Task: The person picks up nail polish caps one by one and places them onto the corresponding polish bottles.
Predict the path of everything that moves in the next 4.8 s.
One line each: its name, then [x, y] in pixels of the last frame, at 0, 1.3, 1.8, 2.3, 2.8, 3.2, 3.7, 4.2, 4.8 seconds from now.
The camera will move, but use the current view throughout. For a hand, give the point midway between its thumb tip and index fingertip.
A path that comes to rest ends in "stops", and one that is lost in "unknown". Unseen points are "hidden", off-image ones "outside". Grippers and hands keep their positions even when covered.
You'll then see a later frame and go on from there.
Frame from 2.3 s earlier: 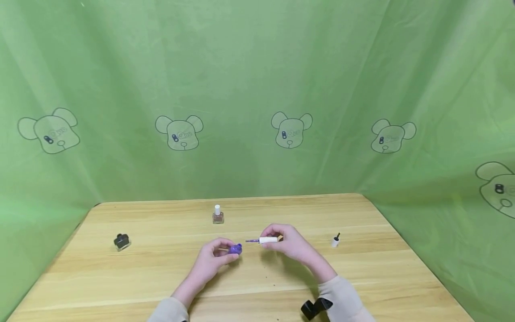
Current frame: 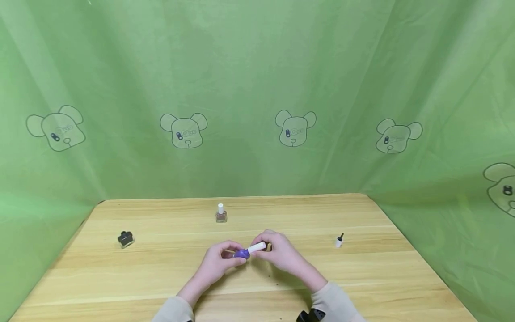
right hand: [264, 249] [261, 236] [260, 239] [264, 241] [261, 238] [262, 241] [265, 244] [263, 237] [262, 241]

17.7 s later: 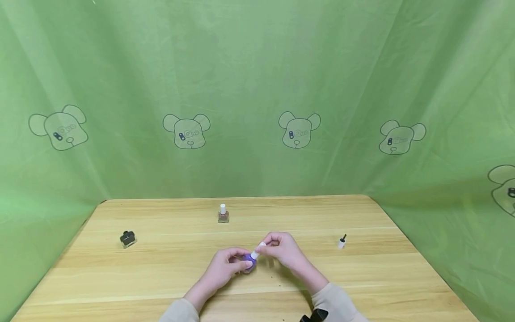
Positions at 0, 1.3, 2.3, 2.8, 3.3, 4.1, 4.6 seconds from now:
purple nail polish bottle: [250, 262] [249, 262] [250, 261] [248, 257] [248, 246] [266, 219] [272, 213]
tall white cap with purple brush: [259, 250] [257, 249] [259, 250] [255, 244] [254, 234] [268, 207] [274, 203]
left hand: [265, 257] [264, 256] [265, 257] [263, 251] [263, 243] [279, 217] [286, 210]
right hand: [270, 248] [270, 246] [271, 247] [276, 237] [289, 227] [342, 221] [357, 222]

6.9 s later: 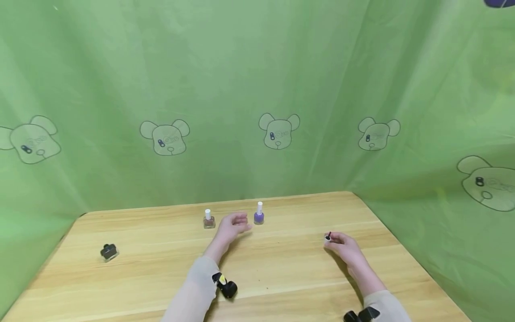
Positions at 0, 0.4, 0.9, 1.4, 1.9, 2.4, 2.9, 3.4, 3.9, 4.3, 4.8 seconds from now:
short white cap with black brush: [327, 239] [328, 239] [327, 240] [327, 240] [327, 239] [326, 238] [326, 239] [325, 238] [322, 237] [321, 237] [317, 237]
black nail polish bottle: [109, 252] [109, 252] [109, 252] [109, 252] [109, 252] [109, 252] [109, 252] [109, 252] [109, 252] [108, 251] [119, 248]
left hand: [262, 219] [254, 224] [244, 228] [224, 225] [198, 222] [169, 226] [148, 233] [123, 241] [116, 248] [123, 247] [132, 245]

